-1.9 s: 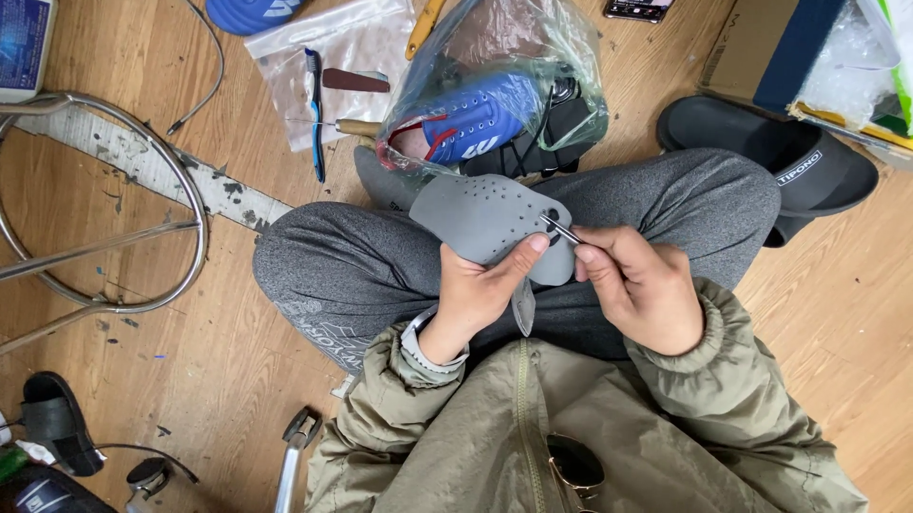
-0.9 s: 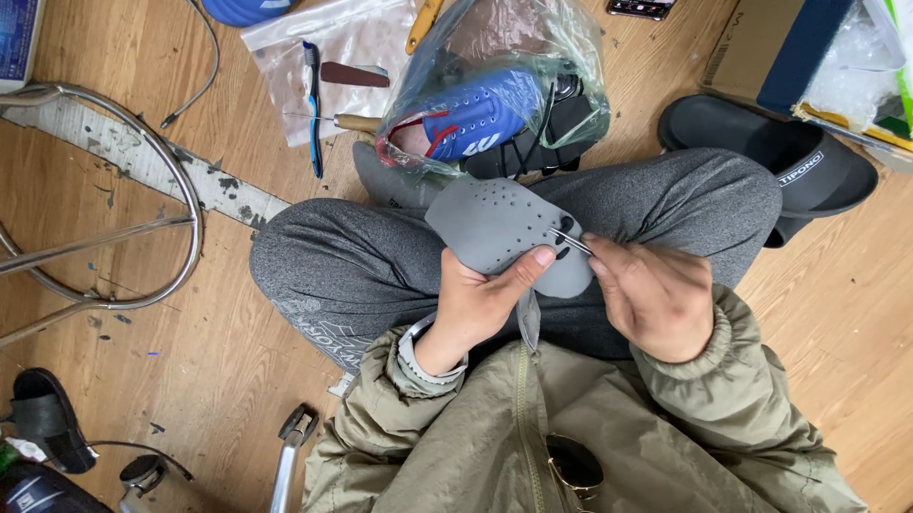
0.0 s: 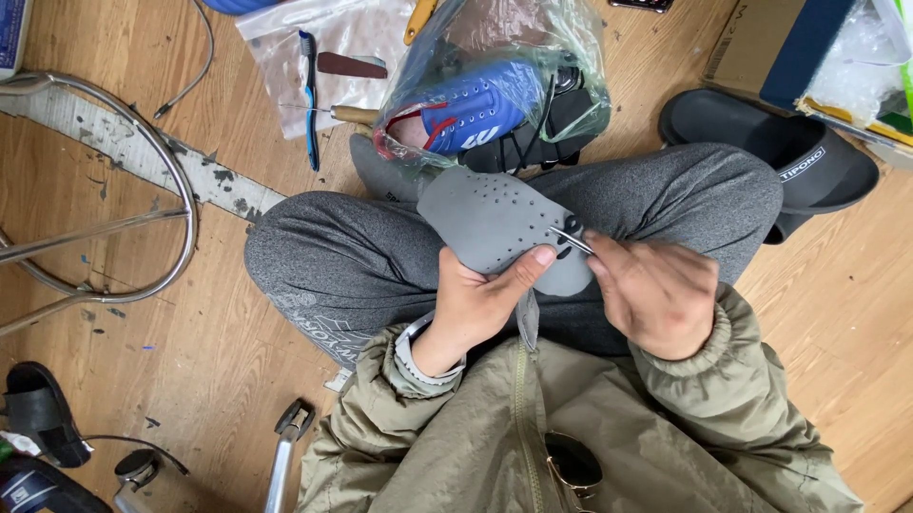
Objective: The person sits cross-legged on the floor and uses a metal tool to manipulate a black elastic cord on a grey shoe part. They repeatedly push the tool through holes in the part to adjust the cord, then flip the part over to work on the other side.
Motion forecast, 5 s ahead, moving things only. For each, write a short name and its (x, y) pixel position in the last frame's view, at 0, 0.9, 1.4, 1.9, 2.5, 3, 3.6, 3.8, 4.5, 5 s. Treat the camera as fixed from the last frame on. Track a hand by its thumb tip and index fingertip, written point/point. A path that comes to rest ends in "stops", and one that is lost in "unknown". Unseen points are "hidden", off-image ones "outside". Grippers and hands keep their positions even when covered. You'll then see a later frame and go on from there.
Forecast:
left hand: (547, 258)/(541, 226) (544, 249)/(537, 221) (544, 246)/(539, 223) (545, 248)/(538, 221) (546, 253)/(542, 226) (529, 253)/(522, 223) (542, 253)/(536, 233) stops
right hand: (601, 253)/(584, 239) (610, 247)/(592, 238) (604, 249)/(592, 236) (603, 253)/(591, 238) (604, 258)/(590, 241) (597, 257)/(586, 242) (608, 259)/(587, 243) (599, 264)/(580, 258) (597, 269)/(579, 263) (599, 264)/(580, 255)

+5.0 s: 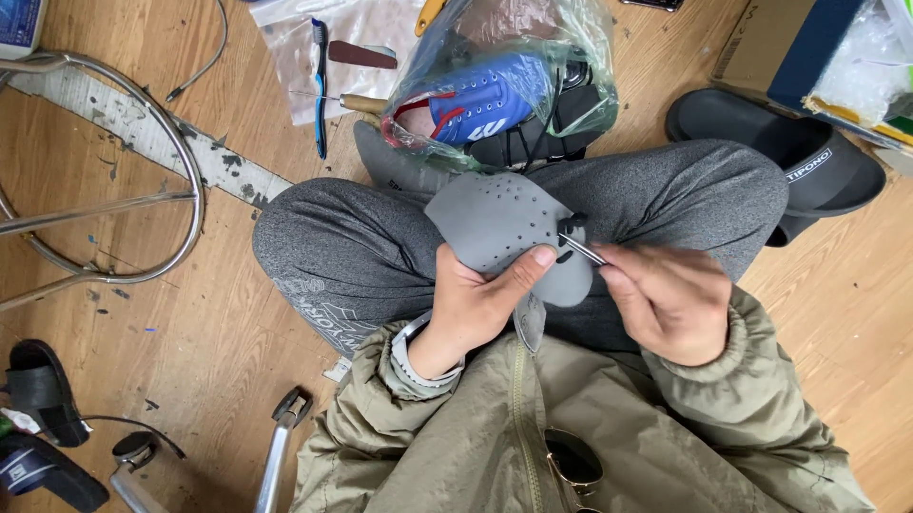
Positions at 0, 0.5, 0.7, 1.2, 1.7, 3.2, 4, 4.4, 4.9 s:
grey perforated shoe part with black cord: (506, 229) (511, 227) (504, 226) (501, 229) (499, 227) (442, 89) (440, 86) (436, 88) (434, 91)
metal tweezers: (583, 249) (585, 246) (589, 249) (587, 250) (584, 249) outside (609, 13) outside outside
left hand: (547, 258)/(545, 232) (554, 254)/(551, 235) (551, 257)/(549, 231) (551, 258)/(548, 232) (549, 251)/(545, 227) (461, 92)/(457, 83) (459, 86)/(454, 79) (457, 87)/(452, 80) (455, 87)/(446, 77)
right hand: (610, 262)/(591, 253) (619, 251)/(602, 238) (618, 267)/(592, 258) (614, 267)/(589, 256) (609, 265)/(584, 251) (652, 11)/(647, 18) (635, 19)/(634, 28) outside (643, 8)/(639, 20)

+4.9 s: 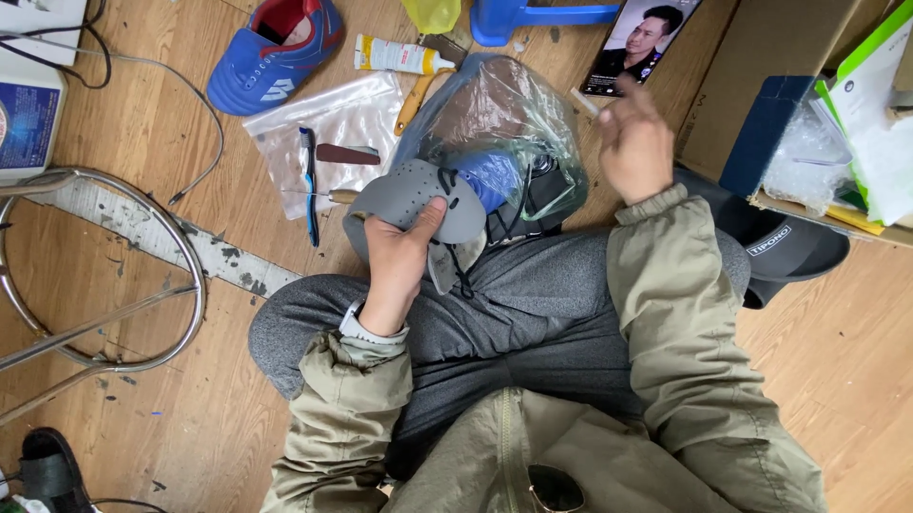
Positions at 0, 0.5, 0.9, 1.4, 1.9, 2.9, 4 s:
metal tweezers: (586, 103) (537, 135) (566, 129) (495, 178) (477, 196) (579, 95) (506, 157)
right hand: (603, 112)/(602, 119) (555, 145)/(548, 145) (575, 136)/(584, 139) (515, 182)/(504, 181) (494, 201)/(486, 193) (593, 104)/(596, 104) (522, 161)/(516, 159)

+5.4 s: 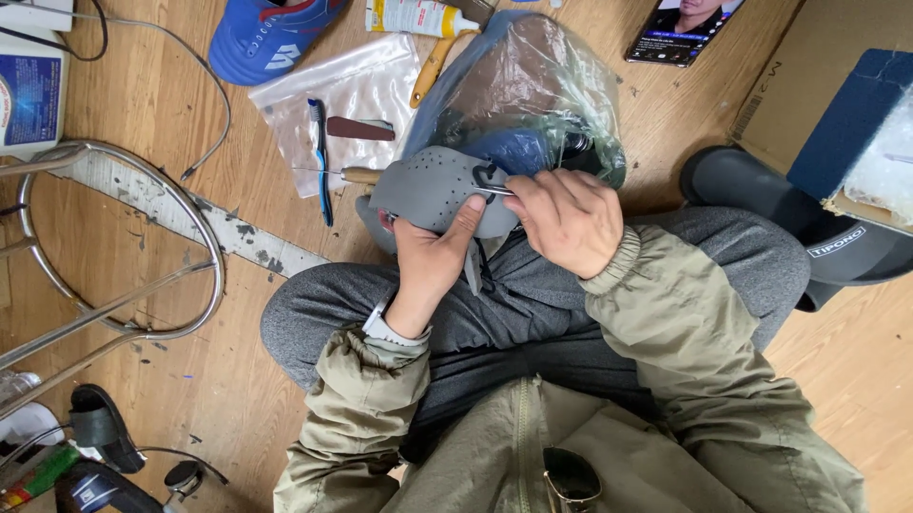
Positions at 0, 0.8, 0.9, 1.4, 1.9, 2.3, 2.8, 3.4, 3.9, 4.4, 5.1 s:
left hand: (479, 203)/(466, 186) (478, 204)/(473, 193) (477, 203)/(473, 193) (477, 200)/(468, 192) (476, 200)/(465, 189) (475, 202)/(465, 190) (473, 201)/(464, 190) (465, 197)/(455, 183) (458, 201)/(452, 186) (470, 206)/(463, 194) (472, 205)/(464, 199)
right hand: (510, 198)/(510, 180) (515, 200)/(503, 192) (515, 200)/(504, 188) (515, 200)/(500, 189) (515, 201)/(502, 194) (515, 201)/(500, 207) (514, 203)/(503, 219) (520, 200)/(517, 198) (512, 208)/(507, 198) (505, 207)/(505, 194) (509, 207)/(505, 189)

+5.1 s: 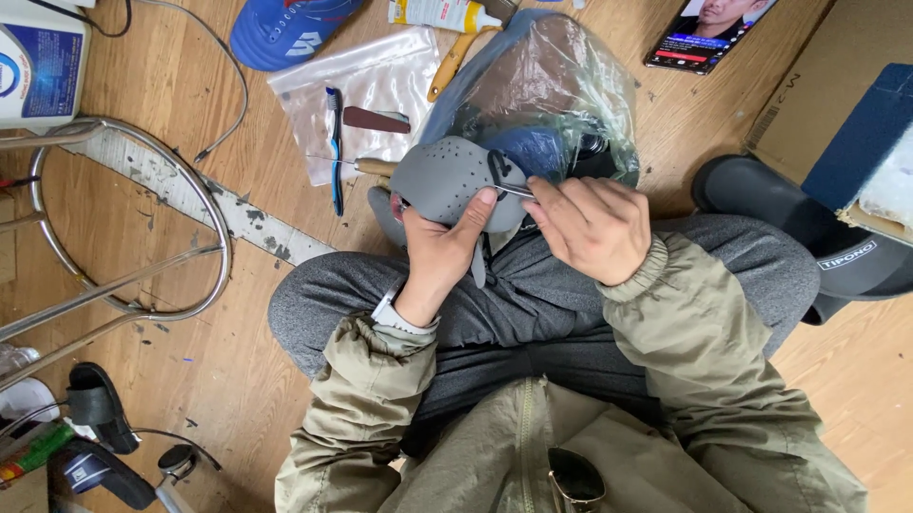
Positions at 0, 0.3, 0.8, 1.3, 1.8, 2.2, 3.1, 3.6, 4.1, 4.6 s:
right hand: (533, 197)/(529, 180) (536, 201)/(521, 191) (534, 194)/(521, 175) (532, 206)/(521, 202) (536, 202)/(518, 194) (549, 191)/(533, 171) (543, 202)/(527, 188) (545, 204)/(527, 189) (545, 205)/(525, 192) (539, 197)/(524, 178)

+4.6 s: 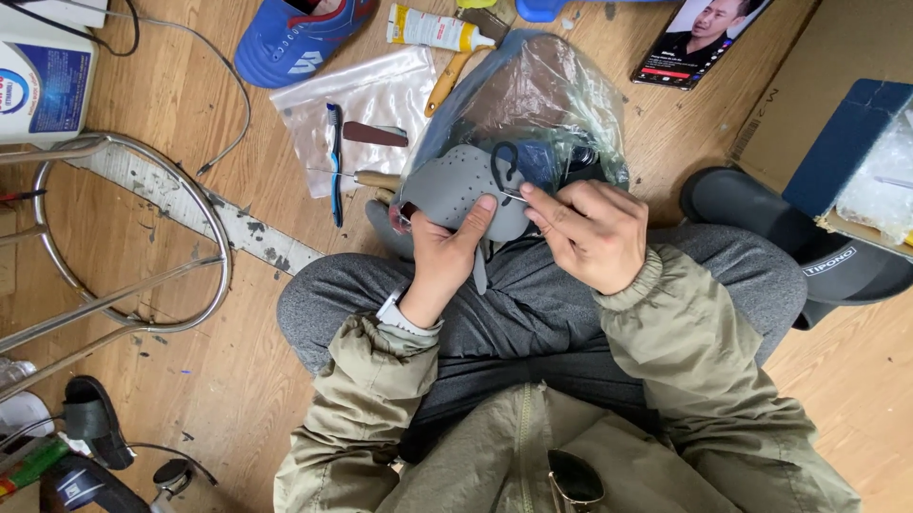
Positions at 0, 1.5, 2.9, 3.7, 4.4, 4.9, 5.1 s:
metal tweezers: (514, 197) (639, 83) (512, 202) (510, 192) (510, 194) (508, 199) (514, 204)
left hand: (493, 203)/(487, 193) (464, 188)/(464, 189) (474, 202)/(469, 188) (487, 204)/(482, 196) (486, 202)/(487, 203) (487, 206)/(484, 200) (492, 212)/(485, 199)
right hand: (535, 205)/(520, 187) (653, 98)/(654, 91) (528, 211)/(512, 192) (532, 199)/(522, 184) (531, 207)/(517, 197) (528, 206)/(515, 195) (526, 208)/(518, 226)

